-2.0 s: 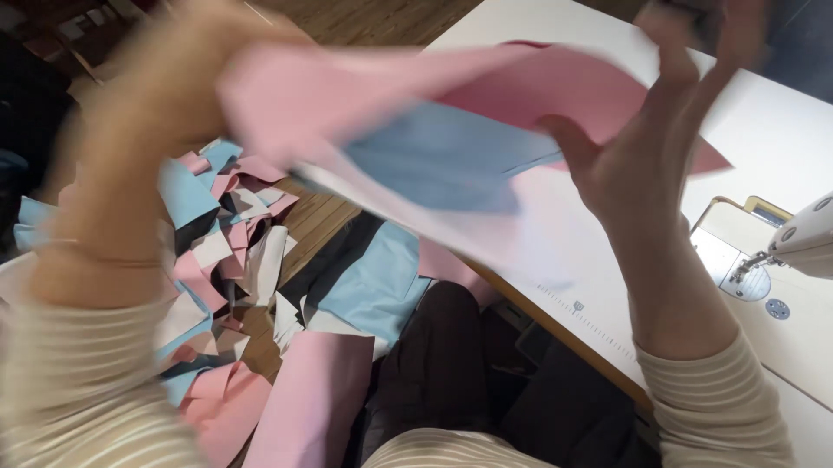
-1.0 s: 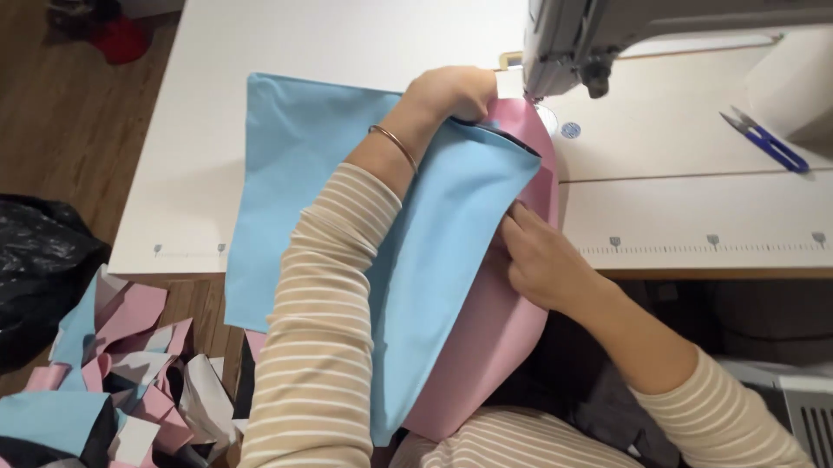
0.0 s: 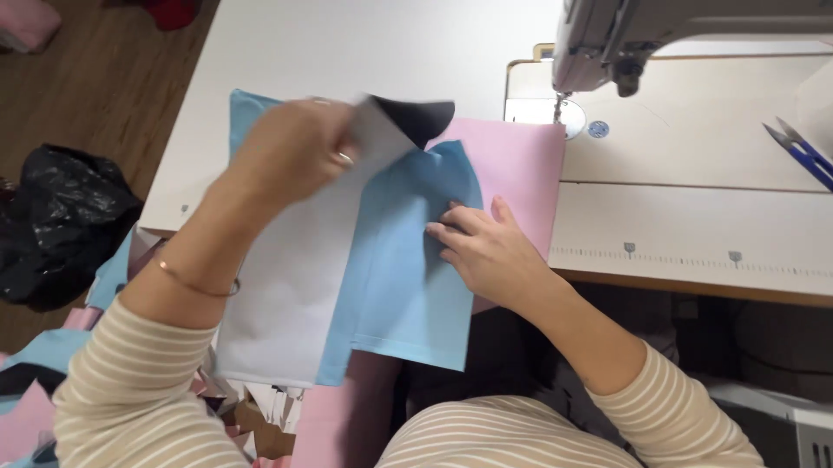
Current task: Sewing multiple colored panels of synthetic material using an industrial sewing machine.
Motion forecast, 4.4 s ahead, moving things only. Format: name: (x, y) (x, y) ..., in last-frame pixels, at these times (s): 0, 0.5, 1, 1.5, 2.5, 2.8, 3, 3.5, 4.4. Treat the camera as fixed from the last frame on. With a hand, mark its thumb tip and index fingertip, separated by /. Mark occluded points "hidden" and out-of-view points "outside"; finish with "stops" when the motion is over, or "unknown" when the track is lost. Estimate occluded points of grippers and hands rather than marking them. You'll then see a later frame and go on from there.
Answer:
blue, white and black panel assembly: (349, 247) (356, 239) (377, 239) (434, 248) (433, 229) (431, 228) (435, 225) (439, 239) (435, 236)
pink fabric panel: (508, 175) (506, 173) (529, 191) (613, 226) (617, 201) (608, 229) (619, 195) (622, 217) (612, 245)
left hand: (347, 142)/(337, 139) (432, 152)/(457, 113) (455, 167)/(458, 169) (543, 160)/(537, 158) (547, 145)/(545, 146) (542, 140)/(541, 142) (545, 140)/(537, 144) (539, 140)/(534, 144) (531, 130)/(528, 128)
right hand: (444, 256)/(433, 233) (446, 256)/(430, 230) (457, 322)/(431, 244) (562, 120)/(586, 106) (576, 159)/(578, 133) (599, 169)/(595, 132) (662, 77)/(679, 84) (561, 106)/(564, 91) (564, 198)/(595, 117)

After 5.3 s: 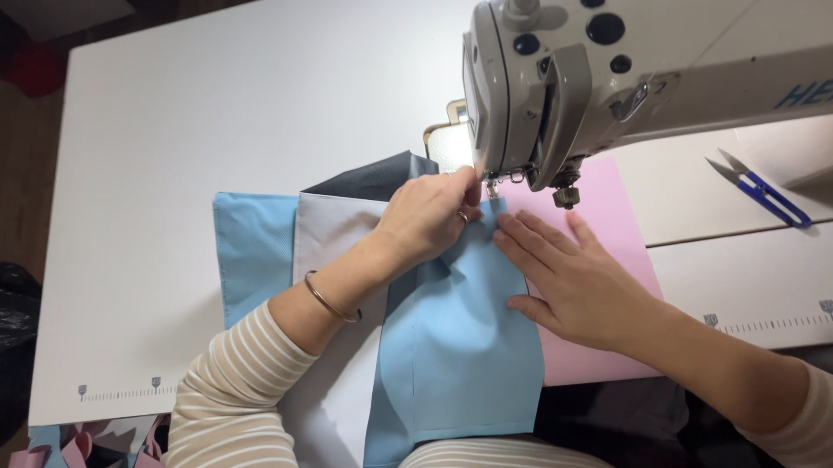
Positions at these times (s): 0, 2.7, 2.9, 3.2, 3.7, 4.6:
blue, white and black panel assembly: (388, 319) (382, 313) (382, 314) (362, 311) (358, 339) (353, 315)
pink fabric panel: (592, 260) (588, 283) (591, 292) (580, 272) (585, 329) (567, 341)
left hand: (472, 207)/(469, 195) (482, 195)/(484, 197) (483, 203)/(488, 198) (463, 448)/(502, 365) (468, 428)/(489, 386) (463, 403)/(474, 362)

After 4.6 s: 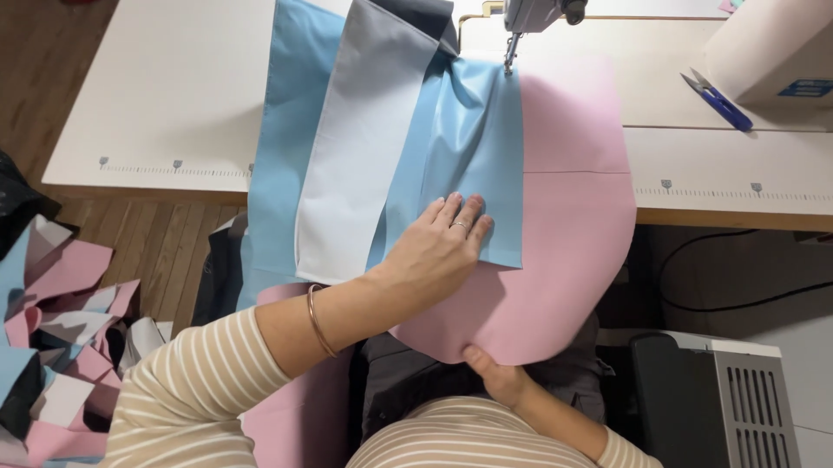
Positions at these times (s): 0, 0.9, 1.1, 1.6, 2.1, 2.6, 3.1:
blue, white and black panel assembly: (384, 143) (382, 129) (381, 125) (376, 95) (383, 72) (383, 57) (377, 18)
pink fabric panel: (566, 221) (572, 207) (570, 205) (557, 184) (561, 176) (556, 168) (534, 126)
left hand: (466, 246)/(483, 212) (466, 237)/(483, 204) (464, 236)/(482, 204) (465, 230)/(476, 192) (459, 229)/(486, 184) (482, 204)/(488, 161) (469, 152)/(475, 117)
right hand: (473, 347)/(461, 329) (408, 325)/(379, 335) (400, 317)/(371, 325) (396, 293)/(380, 306) (385, 291)/(373, 284) (615, 333)/(577, 304) outside/(832, 180)

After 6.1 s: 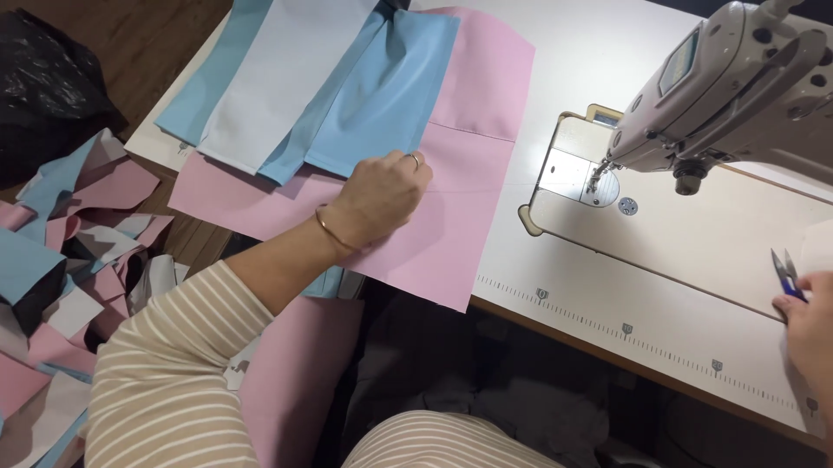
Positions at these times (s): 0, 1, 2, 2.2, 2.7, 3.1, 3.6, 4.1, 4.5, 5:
blue, white and black panel assembly: (312, 88) (331, 91) (336, 109) (332, 115) (304, 101) (273, 77) (346, 107) outside outside outside
pink fabric panel: (442, 182) (438, 190) (460, 181) (449, 185) (377, 140) (367, 110) (401, 205) (55, 269) (235, 380) outside
blue thread snips: (789, 279) (432, 198) (433, 210) (402, 246) (547, 198) (393, 152) (494, 121) (358, 239) (295, 229) (267, 201)
left hand: (409, 189)/(411, 187) (404, 175)/(404, 173) (416, 197)/(414, 199) (412, 210)/(412, 206) (328, 199)/(342, 202) (331, 174)/(345, 196) (362, 217)/(352, 196) (106, 332)/(108, 340) (216, 423)/(203, 439) outside
right hand: (771, 290)/(790, 281) (445, 206)/(470, 212) (448, 225)/(468, 224) (426, 250)/(445, 247) (566, 201)/(565, 210) (403, 150)/(446, 146) (479, 162)/(492, 154) (362, 246)/(372, 229) (306, 240)/(302, 234) (279, 211)/(277, 203)

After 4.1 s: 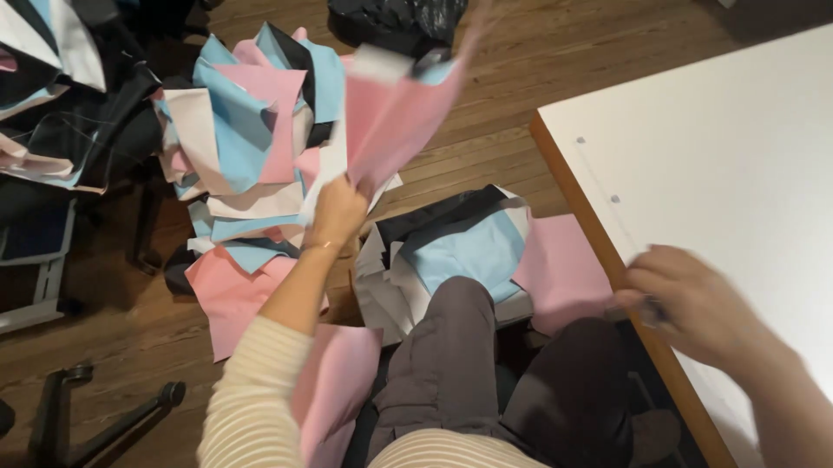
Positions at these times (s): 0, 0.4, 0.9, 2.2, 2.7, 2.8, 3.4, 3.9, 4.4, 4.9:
blue, white and black panel assembly: (397, 62) (268, 64) (80, 66) (270, 50) stops
pink fabric panel: (391, 124) (388, 288) (193, 74) (256, 102) stops
blue thread snips: (653, 309) (588, 249) (586, 213) (571, 166) (683, 199) (805, 206) (803, 261) (724, 189) (655, 127) (645, 177)
blue, white and black panel assembly: (456, 254) (456, 254) (456, 254) (444, 125) (541, 152) (560, 157) (683, 191) (635, 225) (658, 257) (739, 249)
left hand: (371, 186)/(362, 191) (349, 298)/(332, 298) (150, 56)/(136, 55) (397, 85)/(390, 56) unknown
right hand: (622, 307)/(640, 301) (568, 255)/(562, 245) (562, 214)/(562, 205) (549, 162)/(541, 158) (655, 157)/(655, 117) (764, 167)/(806, 115) (782, 258)/(793, 224) (751, 244)/(689, 209) (647, 138)/(676, 138) (663, 167)/(662, 163)

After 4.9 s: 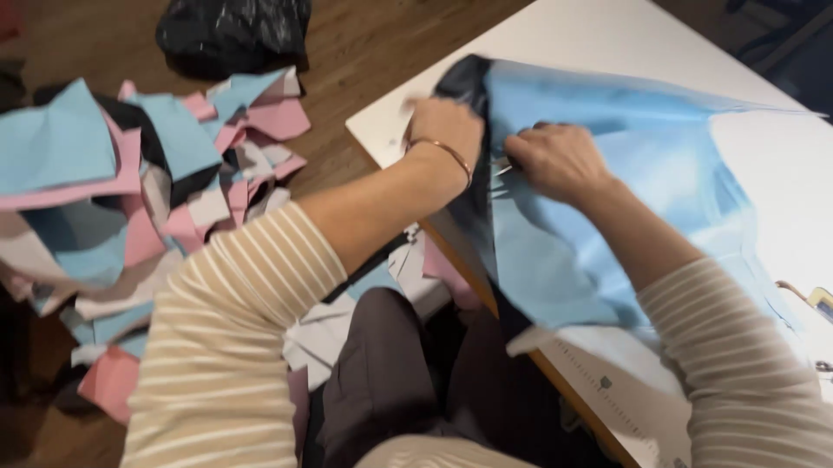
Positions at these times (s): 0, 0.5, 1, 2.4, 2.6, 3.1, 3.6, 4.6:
blue thread snips: (505, 169) hidden hidden hidden hidden hidden hidden (788, 393)
blue, white and black panel assembly: (605, 214) (612, 242) (605, 256) (623, 213) (673, 202) (684, 191) (697, 179) outside
pink fabric panel: (296, 405) (296, 405) (296, 405) outside outside outside outside (654, 243)
left hand: (464, 128)/(456, 119) (442, 165)/(470, 155) (445, 175)/(468, 148) (300, 402)/(295, 395) (307, 375)/(306, 372) (302, 387)/(307, 386) (322, 400)/(329, 395) (514, 268)/(512, 220)
right hand: (518, 156)/(516, 152) (498, 189)/(495, 185) (530, 341)/(524, 327) (655, 257)/(649, 250) (665, 305)/(647, 268) unknown

